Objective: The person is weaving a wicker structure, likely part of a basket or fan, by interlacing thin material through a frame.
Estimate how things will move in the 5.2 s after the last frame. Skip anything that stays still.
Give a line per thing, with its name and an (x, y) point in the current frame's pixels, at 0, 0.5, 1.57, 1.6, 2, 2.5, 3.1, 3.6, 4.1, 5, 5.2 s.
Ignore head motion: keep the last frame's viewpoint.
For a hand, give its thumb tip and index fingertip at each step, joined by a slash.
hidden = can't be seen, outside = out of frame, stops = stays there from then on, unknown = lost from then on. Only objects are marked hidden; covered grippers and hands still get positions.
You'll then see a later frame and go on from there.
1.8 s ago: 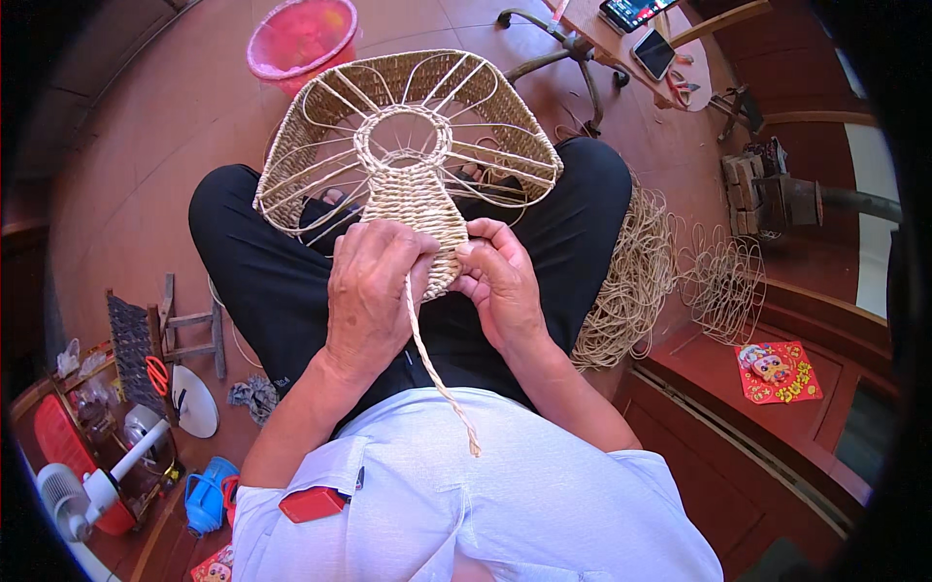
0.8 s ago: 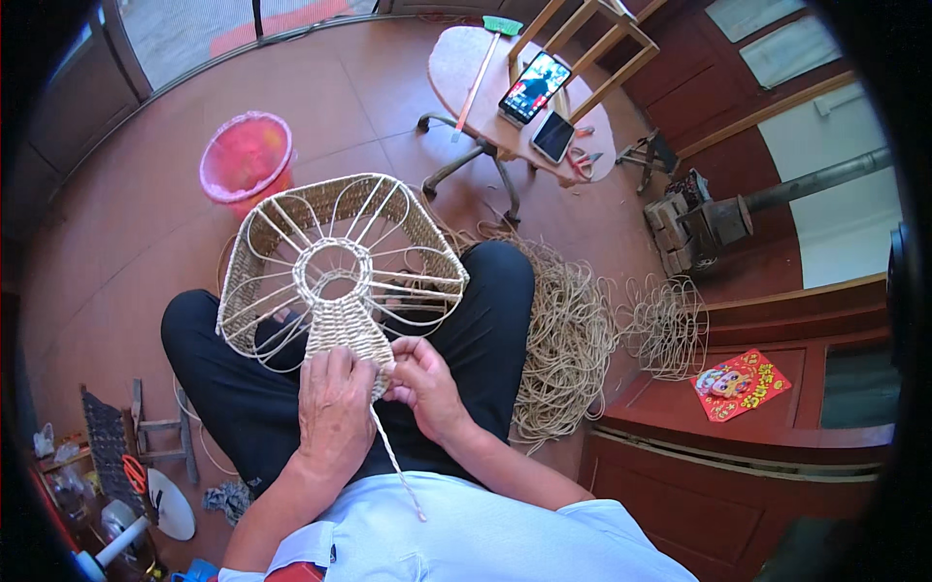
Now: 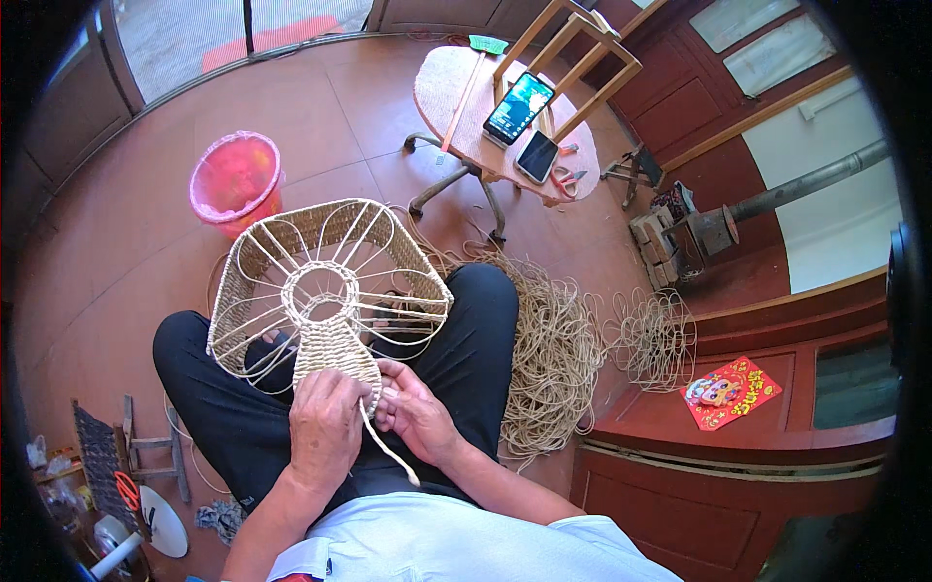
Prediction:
short twisted straw strand: (383, 444) (372, 430) (454, 364) (441, 361) (422, 389) (366, 446) (348, 459) (345, 457) (358, 460) (353, 445) (369, 429)
left hand: (363, 399)/(360, 392) (364, 398)/(361, 392) (386, 372)/(381, 370) (383, 369)/(378, 367) (357, 384)/(353, 382) (346, 388)/(342, 382) (354, 398)/(350, 393) (352, 398)/(352, 392) (352, 412)/(356, 397) (351, 402)/(351, 393) (353, 400)/(353, 383)
right hand: (385, 388)/(373, 363) (381, 390)/(368, 352) (526, 338)/(526, 332) (506, 352)/(506, 343) (415, 378)/(412, 366) (377, 379)/(384, 365) (374, 387)/(378, 366) (372, 379)/(372, 359) (368, 391)/(369, 367) (371, 391)/(365, 362) (372, 386)/(362, 370)

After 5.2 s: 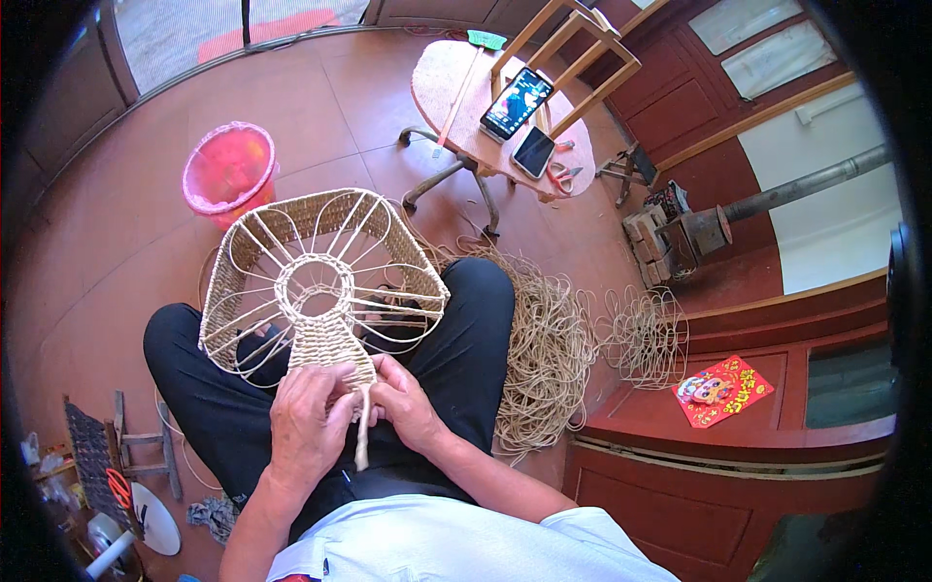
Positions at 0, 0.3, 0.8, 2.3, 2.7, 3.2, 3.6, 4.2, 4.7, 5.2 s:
short twisted straw strand: (363, 426) (409, 377) (409, 367) (398, 376) (400, 373) (398, 373) (397, 373) (398, 375) (396, 377) (374, 377)
left hand: (346, 397)/(347, 379) (308, 400)/(311, 383) (306, 401)/(304, 389) (334, 406)/(330, 401) (336, 401)/(332, 399) (339, 402)/(334, 397) (338, 402)/(334, 399) (335, 405)/(337, 398) (335, 405)/(328, 397) (327, 404)/(316, 396)
right hand: (365, 383)/(355, 366) (354, 393)/(341, 385) (364, 385)/(350, 377) (354, 396)/(353, 371) (354, 397)/(350, 372) stops

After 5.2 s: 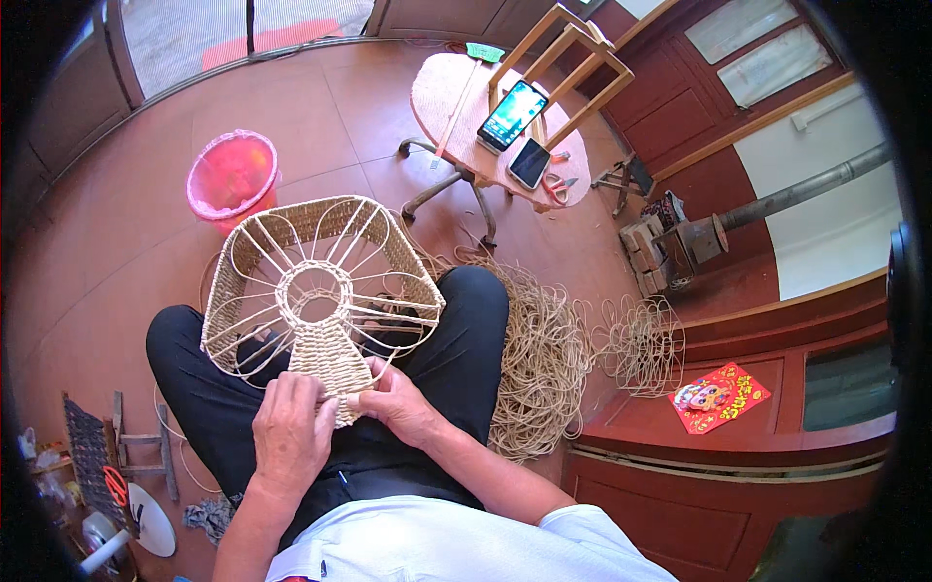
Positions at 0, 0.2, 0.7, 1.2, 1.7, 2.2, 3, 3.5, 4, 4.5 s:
woven wicker basket frame: (320, 303) (319, 303) (319, 305) (317, 304) (310, 306) (292, 320) (313, 310) stops
short twisted straw strand: (371, 378) (377, 374) (350, 387) (285, 403) (245, 405) (335, 334) (343, 386) (346, 398) (334, 401) (330, 399)
left hand: (325, 404)/(315, 396) (325, 402)/(317, 396) (313, 396)/(299, 386) (287, 396)/(281, 394) (186, 372)/(236, 378) (214, 396)/(234, 372) (334, 433)/(313, 398) (333, 438)/(318, 408) (333, 435)/(317, 407) (311, 405)/(306, 371)
right hand: (351, 396)/(345, 368) (350, 398)/(346, 369) (349, 400)/(348, 369) (347, 405)/(346, 373) (364, 394)/(373, 356) (344, 366)/(326, 348) (368, 386)/(367, 378) (363, 401)/(363, 394) (351, 405)/(354, 400) (345, 396)/(347, 390)

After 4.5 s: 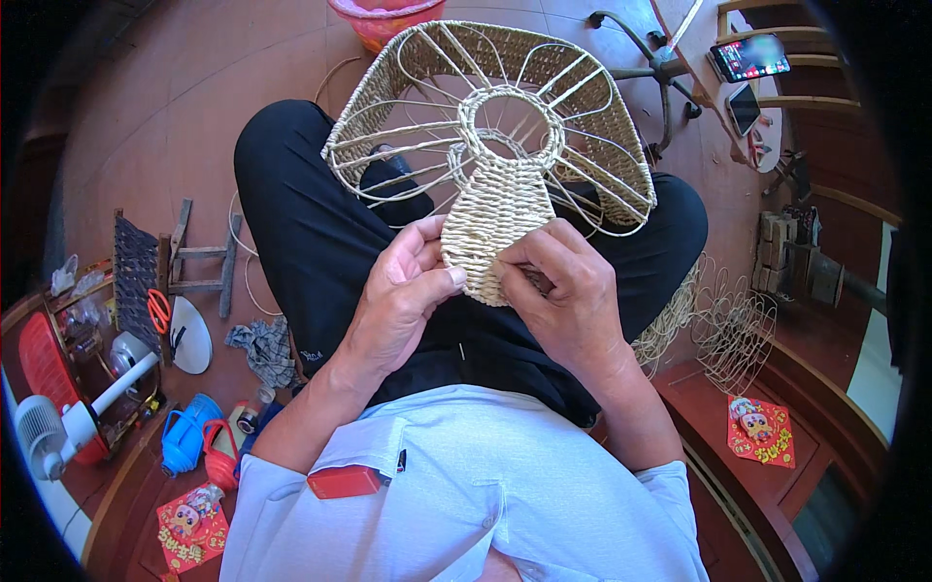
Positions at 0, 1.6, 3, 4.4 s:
short twisted straw strand: (491, 268) hidden hidden (397, 248)
left hand: (464, 268)/(460, 219) (458, 274)/(453, 224) (468, 273)/(451, 200) (361, 200)/(390, 205)
right hand: (511, 270)/(519, 265) (504, 287)/(482, 273) (482, 264)/(480, 253) (510, 269)/(503, 236)

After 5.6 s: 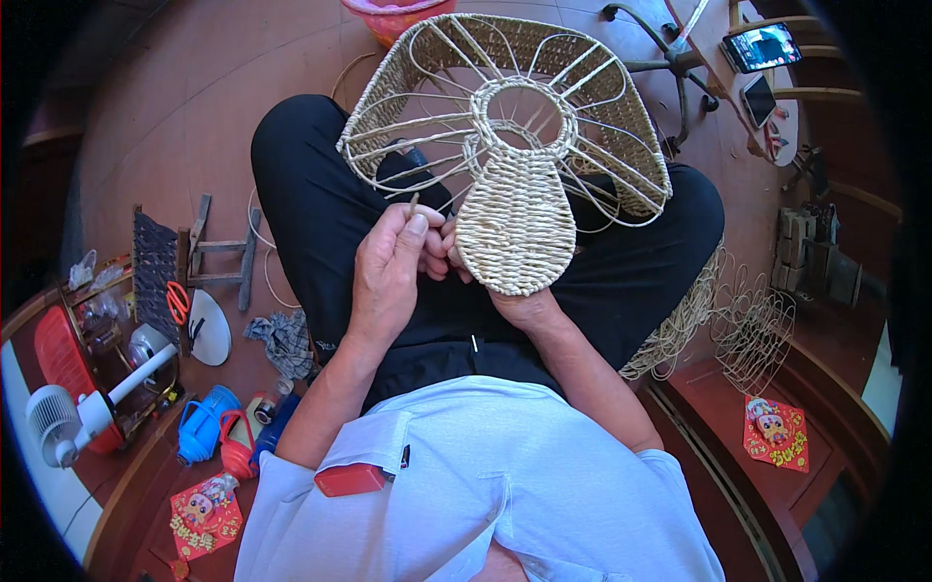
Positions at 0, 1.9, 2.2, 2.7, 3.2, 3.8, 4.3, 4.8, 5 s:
woven wicker basket frame: (513, 137) (490, 137) (496, 145) (503, 146) (502, 139) (507, 138) stops
orange-handled scissors: (178, 306) (184, 303) (199, 288) (440, 353) (464, 322) (468, 314) (474, 317) (339, 285) (299, 270)
short twisted straw strand: (417, 208) (447, 288) (449, 292) (446, 285) (443, 277) (447, 276) (452, 273) (565, 346) (648, 222)
left hand: (421, 216)/(440, 224) (179, 294)/(169, 295) (189, 288)/(200, 274) (467, 379)/(462, 396) (495, 338)/(500, 350) (492, 328)/(491, 328) (501, 325)/(500, 336) (376, 283)/(394, 295) (334, 262)/(360, 275)
right hand: (454, 248)/(449, 242) (480, 233)/(471, 243) (465, 244)/(462, 249) (448, 232)/(439, 233) (449, 227)/(441, 231) (462, 232)/(445, 227) (474, 235)/(458, 220) (576, 322)/(574, 323) (640, 202)/(633, 190)

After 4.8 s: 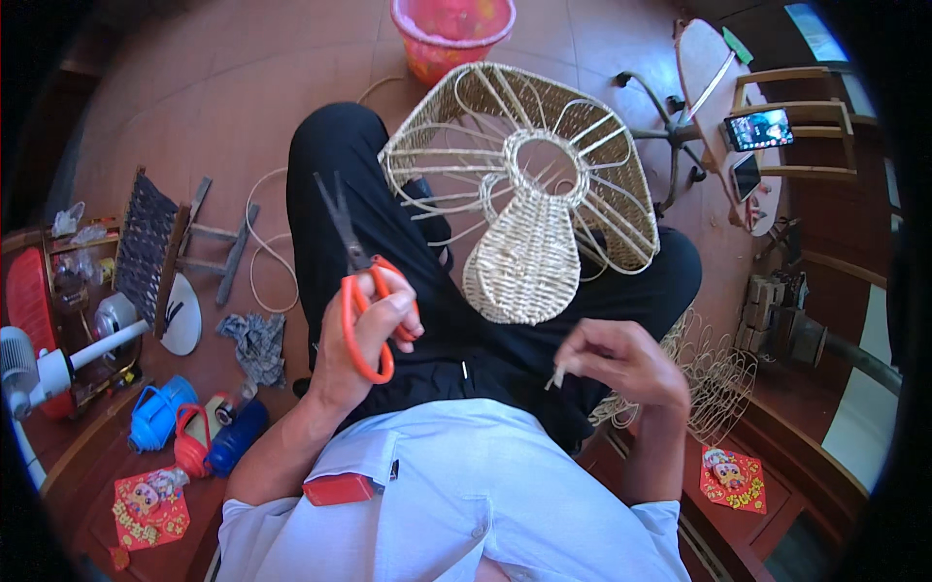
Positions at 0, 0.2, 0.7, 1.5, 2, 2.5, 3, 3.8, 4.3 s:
woven wicker basket frame: (532, 182) (532, 182) (532, 182) (537, 185) (542, 181) (505, 176) (497, 109) (658, 435) (537, 478)
orange-handled scissors: (366, 288) (336, 263) (199, 261) (161, 266) (168, 281) (168, 281) hidden hidden hidden
short twisted straw strand: (556, 377) (651, 272) hidden hidden hidden hidden hidden hidden hidden
left hand: (401, 293)/(411, 308) (368, 264)/(386, 283) (203, 234)/(214, 253) (160, 264)/(150, 268) (335, 145)/(337, 120) (410, 110)/(399, 104) (388, 46)/(397, 44) (461, 41)/(476, 39) (448, 29)/(454, 27)
right hand: (568, 356)/(566, 358) (649, 255)/(643, 246) (601, 119)/(601, 87) (595, 246)/(618, 210) (591, 254)/(606, 244) (573, 256)/(585, 256) (603, 228)/(630, 188) (641, 480)/(626, 476) (523, 500)/(515, 490)

